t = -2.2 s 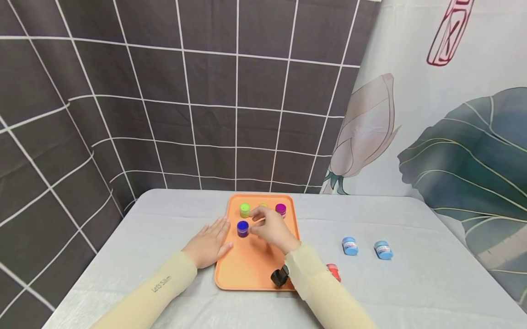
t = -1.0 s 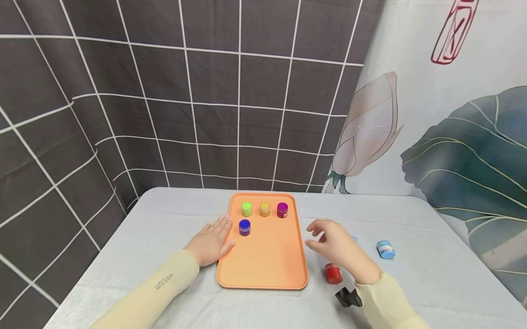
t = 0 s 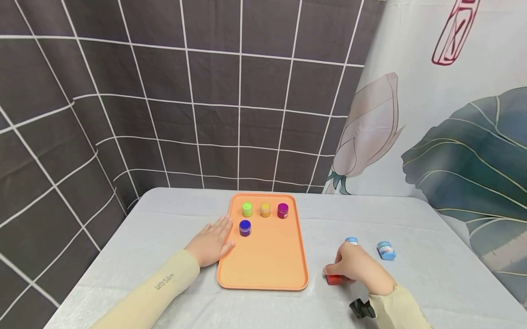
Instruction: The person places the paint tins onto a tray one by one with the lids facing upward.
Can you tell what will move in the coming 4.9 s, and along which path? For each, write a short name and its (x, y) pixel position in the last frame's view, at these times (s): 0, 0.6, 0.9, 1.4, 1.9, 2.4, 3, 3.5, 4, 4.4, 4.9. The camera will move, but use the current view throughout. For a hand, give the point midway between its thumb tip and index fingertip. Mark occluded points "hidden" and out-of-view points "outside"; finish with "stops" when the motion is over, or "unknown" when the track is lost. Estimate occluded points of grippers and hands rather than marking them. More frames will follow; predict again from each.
red paint tin: (334, 275) (329, 266) (323, 250) (305, 236) (291, 228) (274, 224) (266, 225) stops
right hand: (335, 274) (331, 265) (324, 251) (308, 236) (293, 228) (276, 224) (268, 225) (267, 226) (268, 226) (277, 226) (302, 231)

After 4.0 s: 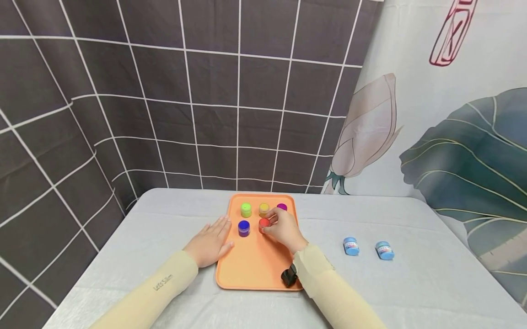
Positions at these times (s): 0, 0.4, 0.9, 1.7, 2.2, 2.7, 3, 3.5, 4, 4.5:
light blue paint tin: (351, 246) (351, 246) (351, 246) (351, 246) (352, 246) (351, 246) (348, 245) (342, 229) (326, 222) (304, 224)
right hand: (267, 226) (276, 227) (301, 231) (349, 230) (356, 240) (354, 245) (353, 245) (345, 227) (329, 220) (306, 223)

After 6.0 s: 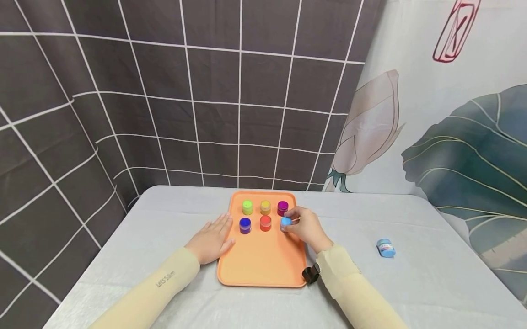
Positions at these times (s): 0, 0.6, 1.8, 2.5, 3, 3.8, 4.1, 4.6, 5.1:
light blue paint tin: (385, 248) (385, 248) hidden (385, 249) (382, 247) (354, 231) (339, 230) (323, 231) (301, 232)
right hand: (288, 224) (305, 223) (373, 230) (391, 247) (387, 246) (357, 230) (342, 229) (325, 230) (304, 232)

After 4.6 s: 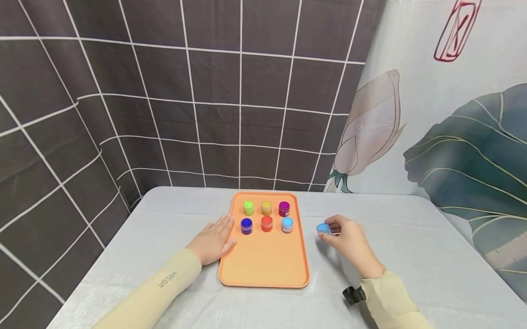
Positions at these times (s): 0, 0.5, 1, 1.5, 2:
light blue paint tin: (324, 231) (302, 232) (279, 239) (268, 247) (268, 249)
right hand: (327, 231) (305, 232) (280, 240) (268, 249) (270, 251)

